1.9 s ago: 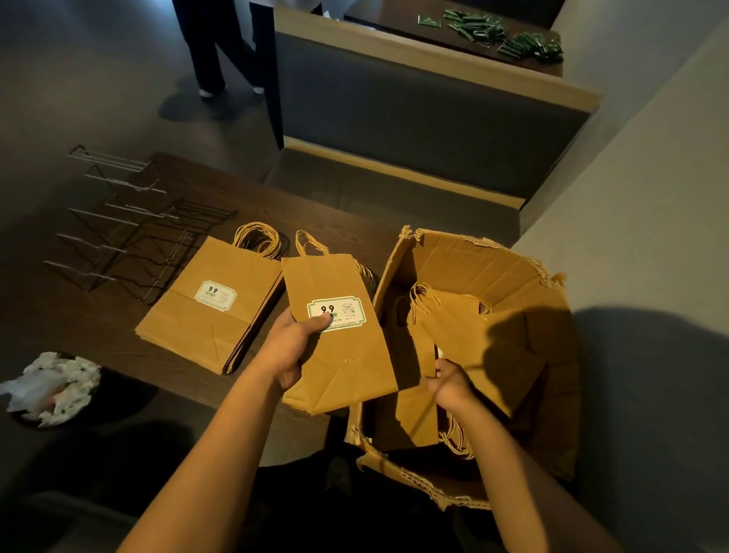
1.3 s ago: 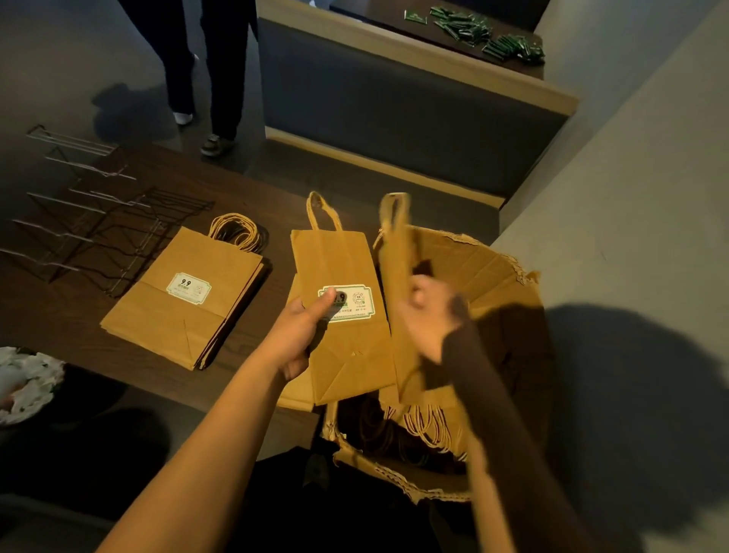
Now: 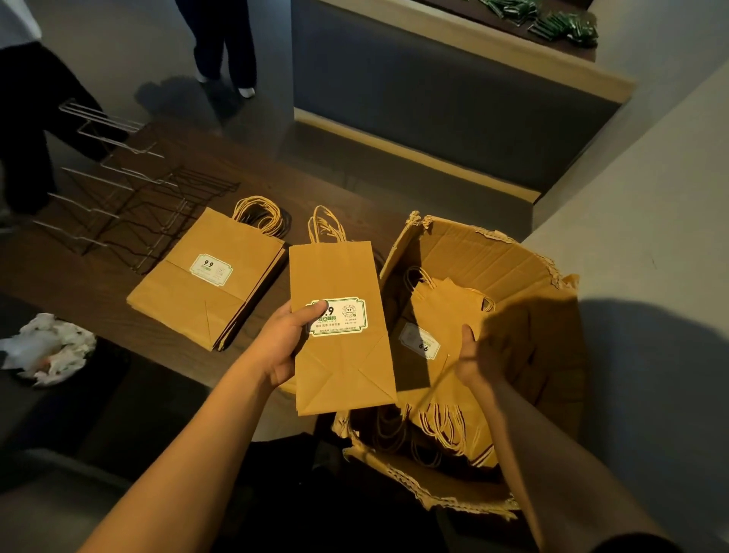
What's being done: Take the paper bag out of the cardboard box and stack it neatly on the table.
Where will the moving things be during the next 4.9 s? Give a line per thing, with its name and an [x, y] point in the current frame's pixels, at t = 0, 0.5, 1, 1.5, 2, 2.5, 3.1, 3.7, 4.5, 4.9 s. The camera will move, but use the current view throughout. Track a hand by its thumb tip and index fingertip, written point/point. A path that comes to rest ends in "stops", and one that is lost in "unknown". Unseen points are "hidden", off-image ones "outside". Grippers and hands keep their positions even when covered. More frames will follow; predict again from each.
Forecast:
stack of large brown paper bags: [207, 277] [207, 277] [207, 277] [207, 277] [207, 277] [207, 277] [207, 277] [207, 277] [207, 277] [203, 261]
small brown paper bag with label: [341, 326] [337, 324] [341, 319] [343, 306] hidden hidden hidden hidden hidden hidden
small brown paper bag with label: hidden hidden [506, 350] [474, 275] [314, 300] [258, 299] [265, 304] stops
left hand: [328, 307]/[332, 302] [324, 305]/[331, 300] [329, 298]/[335, 294] [328, 279]/[339, 279] [299, 284]/[305, 279] [246, 284]/[248, 272] [225, 338]/[237, 299] [227, 337]/[236, 310] [249, 331]/[254, 308] [216, 315]/[219, 299]

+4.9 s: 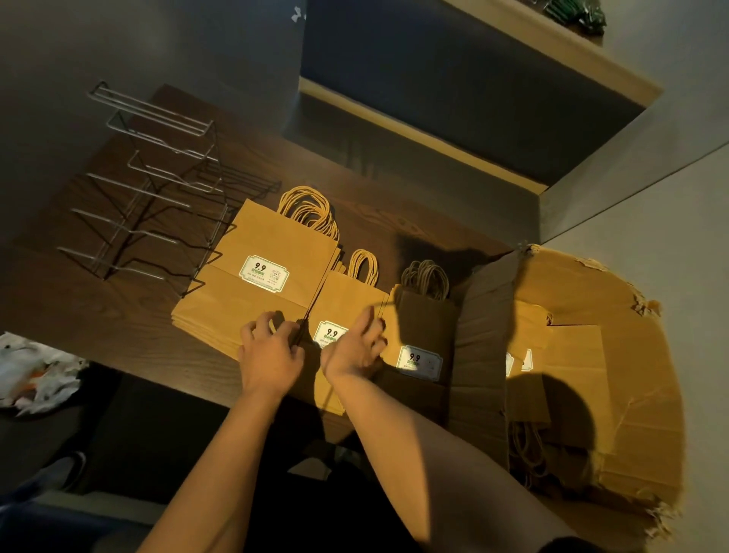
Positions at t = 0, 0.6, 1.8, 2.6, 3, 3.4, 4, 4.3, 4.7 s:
stack of large brown paper bags: [259, 280] [262, 282] [242, 277] stops
small brown paper bag with label: [344, 336] [340, 352] [336, 342] [329, 340] [325, 337] [341, 336] [351, 329] [348, 331] [347, 338]
left hand: [296, 350]/[294, 330] [262, 360]/[266, 343] [306, 383]/[294, 373] [307, 386]/[284, 371] [311, 374]/[282, 353] [336, 353]/[307, 330] [341, 343]/[340, 314] [332, 359]/[337, 325] [324, 340]/[331, 333]
right hand: [329, 349]/[368, 307] [326, 306]/[345, 280] [324, 352]/[325, 302] [351, 303]/[342, 278] [352, 300]/[367, 273] [339, 339]/[377, 337] [342, 338]/[371, 323] [340, 349]/[367, 325] [344, 309]/[342, 299]

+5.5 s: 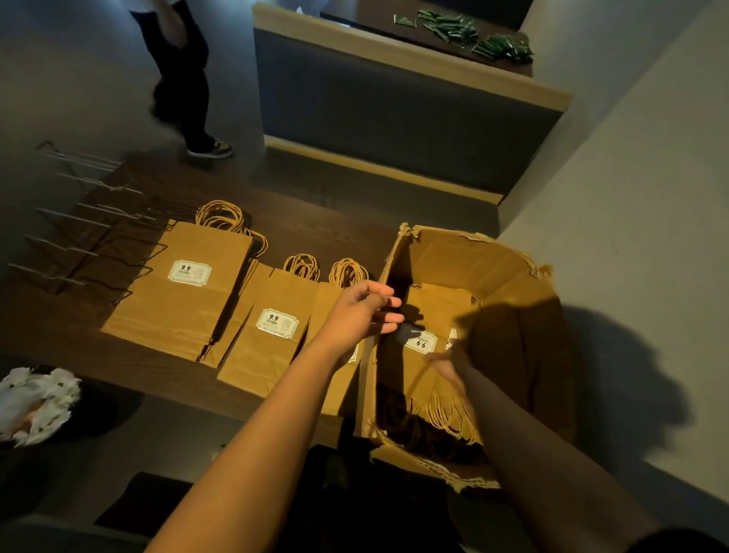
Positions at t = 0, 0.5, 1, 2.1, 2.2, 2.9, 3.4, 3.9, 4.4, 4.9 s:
small brown paper bag with label: [424, 340] [421, 327] [457, 301] [367, 318] [364, 320] [370, 295] hidden hidden hidden hidden
small brown paper bag with label: hidden hidden hidden [422, 336] [420, 331] [404, 334] [376, 347] [362, 325] [363, 319] [360, 303]
small brown paper bag with label: hidden hidden hidden [467, 334] [467, 334] [467, 334] [467, 334] [467, 334] [459, 330] [493, 301]
left hand: [383, 298]/[392, 296] [391, 312]/[396, 305] [435, 329]/[432, 299] [359, 327]/[353, 305] [356, 328]/[349, 302] [377, 323]/[388, 288] [370, 327]/[372, 297] [348, 339]/[350, 314] [349, 332]/[349, 307] [347, 311]/[346, 288]
right hand: [429, 356]/[446, 346] [425, 336]/[423, 322] [454, 265]/[460, 279] [427, 371]/[437, 350] [437, 358]/[440, 335] [396, 282]/[383, 285] [357, 287]/[350, 272] [438, 367]/[466, 359] [447, 356]/[463, 340] [507, 258]/[499, 262]

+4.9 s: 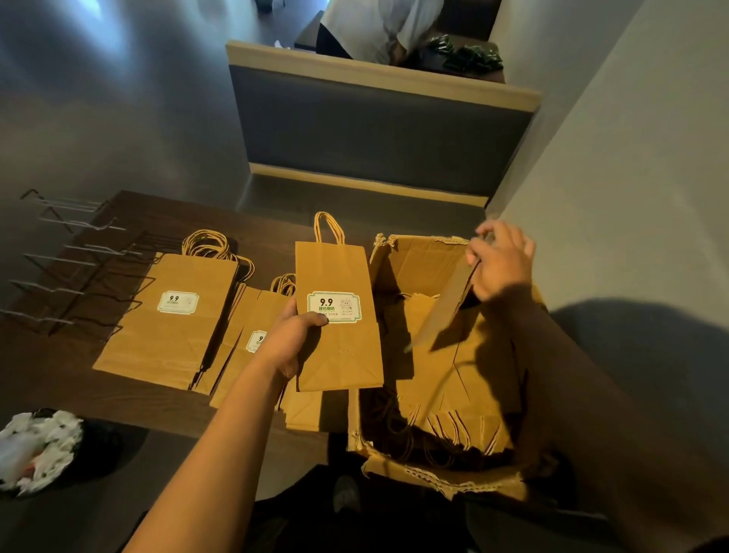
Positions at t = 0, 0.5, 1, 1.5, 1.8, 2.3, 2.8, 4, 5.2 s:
small brown paper bag with label: [451, 299] [332, 349] [324, 329] [262, 349] [245, 353] [242, 349] [237, 346] stops
small brown paper bag with label: hidden hidden hidden hidden hidden hidden hidden [423, 334] [308, 326]
left hand: [325, 324]/[323, 301] [312, 299]/[326, 293] [315, 332]/[315, 316] [250, 360]/[251, 354] [222, 397]/[226, 385] [230, 399]/[234, 381] [251, 341]/[252, 341] [348, 323]/[357, 320] [293, 329]/[295, 318]
right hand: [476, 256]/[471, 261] [328, 298]/[312, 290] [348, 275]/[359, 256] [276, 354]/[285, 329] [265, 356]/[276, 335] [233, 397]/[271, 376] [255, 301]/[250, 296] [446, 345]/[445, 338] [395, 335]/[421, 320]

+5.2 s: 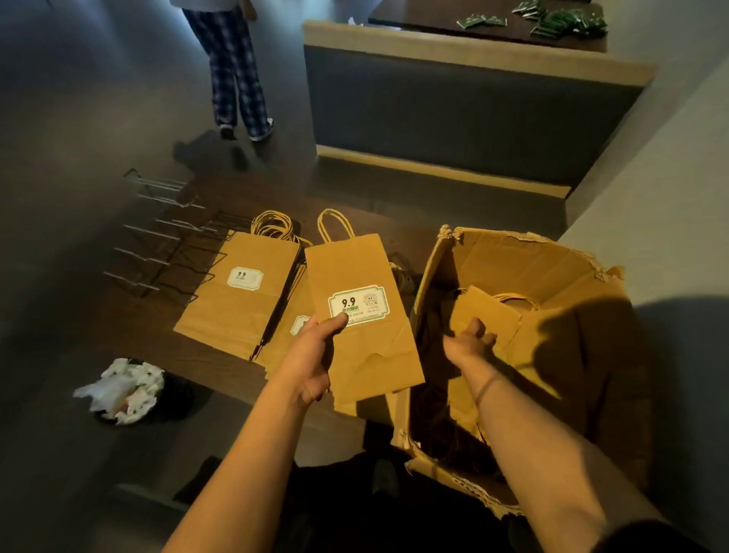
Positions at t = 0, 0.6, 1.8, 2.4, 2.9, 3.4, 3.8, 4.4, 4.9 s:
small brown paper bag with label: [483, 331] [472, 336] [391, 326] [362, 331] [348, 351] [359, 365] hidden hidden hidden
small brown paper bag with label: hidden hidden hidden [456, 356] [450, 352] [434, 289] [342, 376] [342, 350] [357, 351]
left hand: [348, 318]/[350, 307] [341, 328]/[343, 318] [347, 283]/[385, 292] [353, 329]/[355, 313] [338, 345]/[339, 329] [360, 348]/[363, 339] [315, 308]/[346, 329] [337, 336]/[340, 330] [352, 336]/[349, 330]
right hand: [449, 333]/[479, 320] [451, 353]/[456, 346] [356, 299]/[347, 293] [495, 336]/[493, 332] [449, 362]/[462, 348] [450, 277]/[463, 270] [395, 347]/[372, 357] [472, 375]/[493, 358] [460, 389]/[489, 370]

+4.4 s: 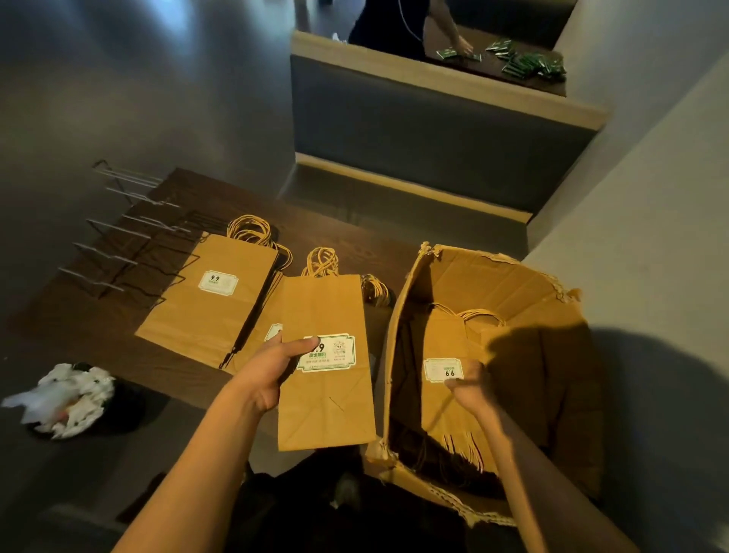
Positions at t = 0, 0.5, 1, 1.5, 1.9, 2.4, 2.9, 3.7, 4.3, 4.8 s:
small brown paper bag with label: [326, 360] [340, 361] [343, 359] [339, 351] hidden hidden hidden hidden hidden hidden
small brown paper bag with label: [448, 372] [428, 369] [458, 354] [436, 310] [327, 384] [280, 361] [327, 355] [285, 344] stops
small brown paper bag with label: hidden hidden hidden [436, 351] [436, 351] [436, 351] [436, 351] [436, 351] [436, 351] [442, 367]
left hand: [320, 345]/[322, 339] [335, 346]/[332, 340] [339, 338]/[311, 332] [311, 303]/[333, 318] [319, 351]/[321, 339] [271, 344]/[275, 335] [294, 383]/[298, 378] [250, 369]/[252, 350] [354, 302]/[366, 300] [409, 361]/[419, 357]
right hand: [446, 387]/[465, 371] [434, 401]/[461, 383] [489, 369]/[488, 356] [512, 238]/[489, 254] [296, 312]/[285, 311] [287, 343]/[304, 327] [336, 350]/[349, 333] [300, 343]/[308, 329] [456, 326]/[454, 321] [450, 405]/[479, 390]

